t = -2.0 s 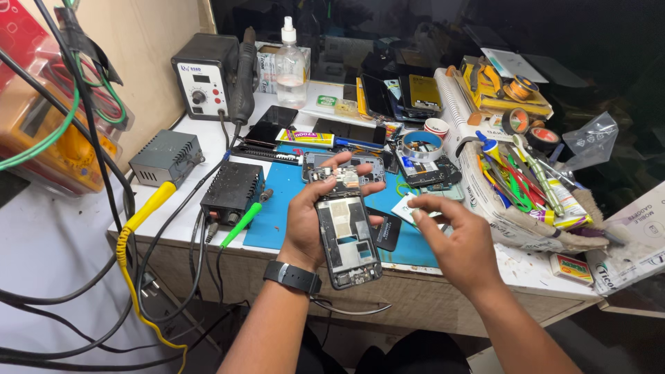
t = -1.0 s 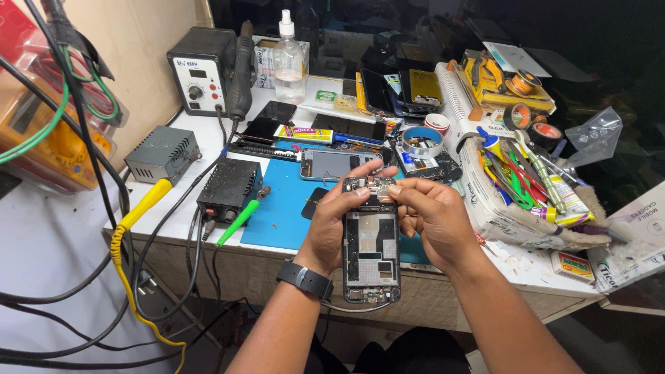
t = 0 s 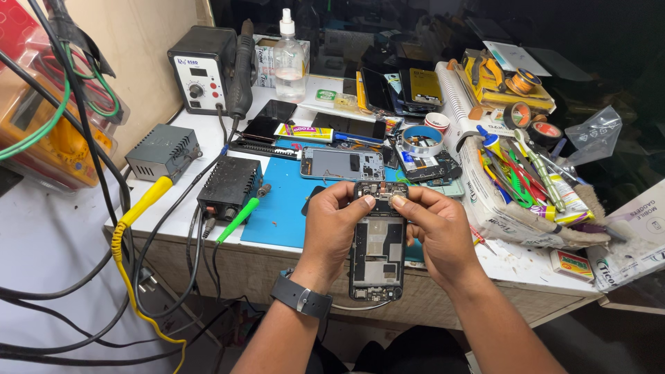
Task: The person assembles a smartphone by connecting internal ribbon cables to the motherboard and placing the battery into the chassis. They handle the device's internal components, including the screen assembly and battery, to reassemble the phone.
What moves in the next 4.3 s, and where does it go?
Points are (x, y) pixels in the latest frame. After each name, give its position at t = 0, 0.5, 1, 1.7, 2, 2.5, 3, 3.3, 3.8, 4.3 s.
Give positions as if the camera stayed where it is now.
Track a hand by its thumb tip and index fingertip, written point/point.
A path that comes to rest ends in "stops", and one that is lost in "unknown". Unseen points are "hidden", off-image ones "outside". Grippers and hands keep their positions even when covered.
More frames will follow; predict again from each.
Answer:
black phone chassis: (377, 243) (380, 244) (376, 245) (374, 239) (371, 240) (372, 232) (368, 232) (369, 227) (368, 230) (367, 233)
phone motherboard: (381, 197) (383, 199) (380, 200) (377, 193) (376, 195) (367, 187) (361, 187) (364, 185) (367, 185) (369, 189)
left hand: (370, 198)/(374, 199) (368, 198)/(378, 202) (359, 190)/(376, 193) (358, 184)/(370, 192) (355, 188)/(369, 192) (349, 184)/(362, 185) (347, 184)/(361, 184) (362, 207)/(363, 177) stops
right hand: (399, 201)/(391, 199) (402, 202)/(392, 199) (408, 201)/(393, 203) (400, 194)/(390, 199) (396, 200)/(392, 182) (365, 214)/(362, 161) (364, 210)/(361, 170) (368, 203)/(367, 165) (371, 203)/(372, 155) (389, 182)/(386, 149)

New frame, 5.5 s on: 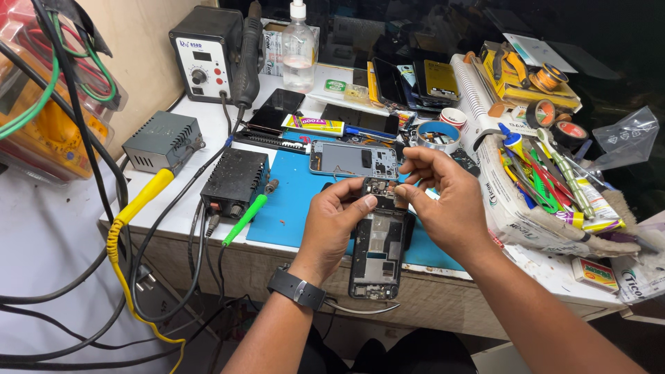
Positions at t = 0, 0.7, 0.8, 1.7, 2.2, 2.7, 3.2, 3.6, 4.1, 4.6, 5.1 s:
black phone chassis: (378, 240) (379, 242) (380, 242) (380, 244) (382, 237) (385, 240) (387, 238) (388, 238) (394, 236) (390, 234) (387, 235)
phone motherboard: (383, 194) (386, 198) (387, 199) (384, 200) (385, 195) (396, 196) (400, 215) (397, 205) (405, 186) (398, 182) (398, 183)
left hand: (374, 200)/(379, 183) (368, 200)/(375, 185) (368, 201)/(375, 188) (374, 202)/(374, 197) (375, 200)/(376, 180) (376, 207)/(377, 182) (372, 202)/(376, 181) (371, 201)/(369, 169) (375, 202)/(373, 174) (381, 193)/(377, 184) (374, 180)/(373, 176)
right hand: (398, 189)/(404, 153) (412, 206)/(400, 196) (412, 206)/(400, 198) (408, 205)/(397, 199) (397, 216)/(405, 178) (411, 211)/(423, 190) (413, 229)/(423, 226) (416, 221)/(427, 215) (418, 200)/(428, 191) (416, 196)/(423, 185) (416, 194)/(424, 184)

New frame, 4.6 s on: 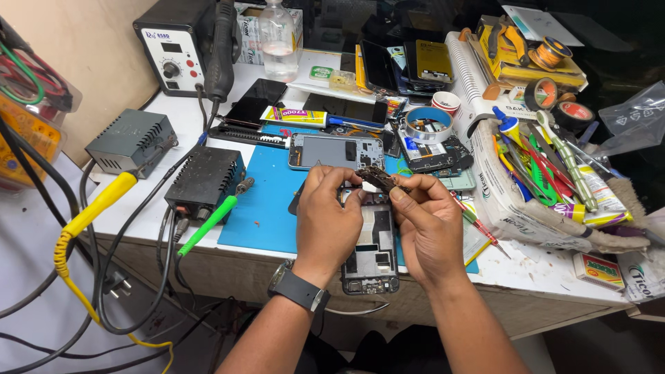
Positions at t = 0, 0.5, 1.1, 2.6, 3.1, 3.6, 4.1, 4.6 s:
phone motherboard: (378, 180) (379, 180) (374, 185) (383, 192) stops
left hand: (360, 192)/(356, 183) (351, 178)/(350, 173) (366, 144)/(367, 141) (384, 180)/(390, 174) (379, 177)/(386, 175) (386, 177)/(385, 178) (384, 177)/(388, 171) (381, 178)/(383, 175)

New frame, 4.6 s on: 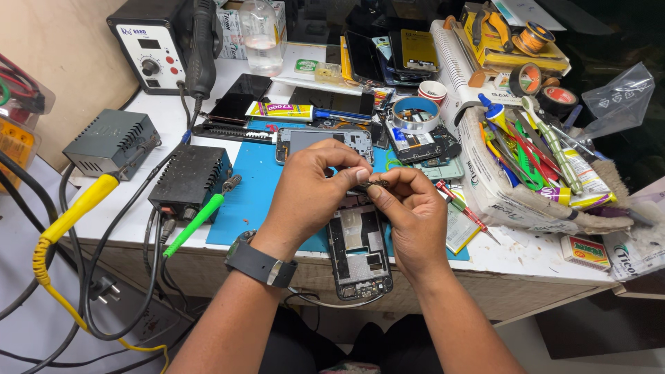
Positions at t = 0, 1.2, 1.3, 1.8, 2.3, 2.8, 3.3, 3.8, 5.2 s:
phone motherboard: (367, 186) (353, 182) (355, 182) (366, 176) (352, 185) (350, 184) (350, 184) (352, 185) (347, 194)
left hand: (364, 171)/(367, 169) (362, 193)/(365, 154) (350, 192)/(339, 136) (339, 211)/(335, 169) (342, 211)/(336, 181) (340, 211)/(334, 178) (340, 208)/(336, 179) (339, 207)/(337, 177) (328, 198)/(340, 197)
right hand: (375, 190)/(383, 177) (374, 190)/(381, 177) (374, 191)/(383, 178) (384, 185)/(393, 173) (373, 179)/(375, 164) (372, 178)/(376, 159) (371, 176)/(369, 160) (374, 175)/(370, 164) (359, 194)/(360, 164)

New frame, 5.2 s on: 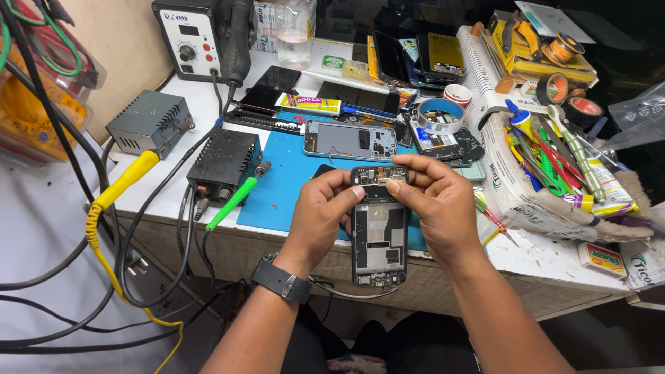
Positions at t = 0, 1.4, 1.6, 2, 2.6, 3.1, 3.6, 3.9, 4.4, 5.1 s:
black phone chassis: (379, 226) (368, 232) (366, 235) (370, 236) (369, 237) (370, 237) (369, 236) (369, 232) (362, 231) (356, 226)
phone motherboard: (378, 184) (373, 190) (371, 192) (370, 195) (370, 195) (369, 195) (369, 193) (369, 188) (361, 186) (351, 180)
left hand: (360, 187)/(370, 187) (373, 204)/(373, 187) (374, 205)/(373, 190) (378, 209)/(371, 199) (376, 211)/(371, 200) (377, 211)/(374, 198) (373, 209)/(374, 188) (371, 203)/(372, 187) (361, 192)/(366, 181) (336, 175)/(356, 171)
right hand: (390, 184)/(392, 157) (388, 197)/(382, 178) (387, 196)/(379, 181) (380, 184)/(372, 177) (384, 185)/(372, 182) (384, 183)/(372, 181) (387, 179)/(374, 164) (394, 193)/(384, 175) (383, 193)/(375, 171) (377, 205)/(370, 180)

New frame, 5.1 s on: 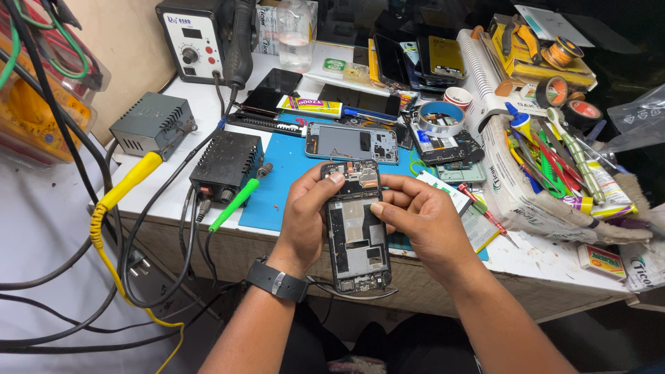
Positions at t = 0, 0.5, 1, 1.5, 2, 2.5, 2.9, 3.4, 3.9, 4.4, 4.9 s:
black phone chassis: (355, 226) (355, 209) (323, 196) (303, 192) (339, 164) (344, 181) (357, 195) (358, 194) (376, 205) (377, 201) (381, 203)
phone motherboard: (351, 181) (350, 163) (306, 154) (270, 148) hidden hidden hidden hidden hidden hidden hidden
phone screen with green backing and orange ribbon cable: (320, 177) (320, 177) (370, 202) (361, 195) (489, 155) (661, 174) (557, 203) (545, 213) (473, 190) (444, 191) (456, 187)
left hand: (336, 175)/(356, 172) (349, 187)/(352, 161) (296, 173)/(300, 128) (248, 166)/(266, 126) (286, 149)/(294, 146) (308, 157)/(306, 164) (326, 162)/(323, 169) (327, 161)/(324, 173) (354, 170)/(346, 181) (351, 166)/(345, 176) (361, 168)/(350, 171)
right hand: (377, 206)/(369, 181) (377, 185)/(365, 162) (369, 231)/(365, 176) (373, 227)/(380, 166) (500, 183)/(490, 154) (646, 212)/outside (505, 261)/(583, 201) (496, 275)/(572, 213) (441, 251)/(501, 181) (427, 257)/(471, 189) (445, 241)/(474, 177)

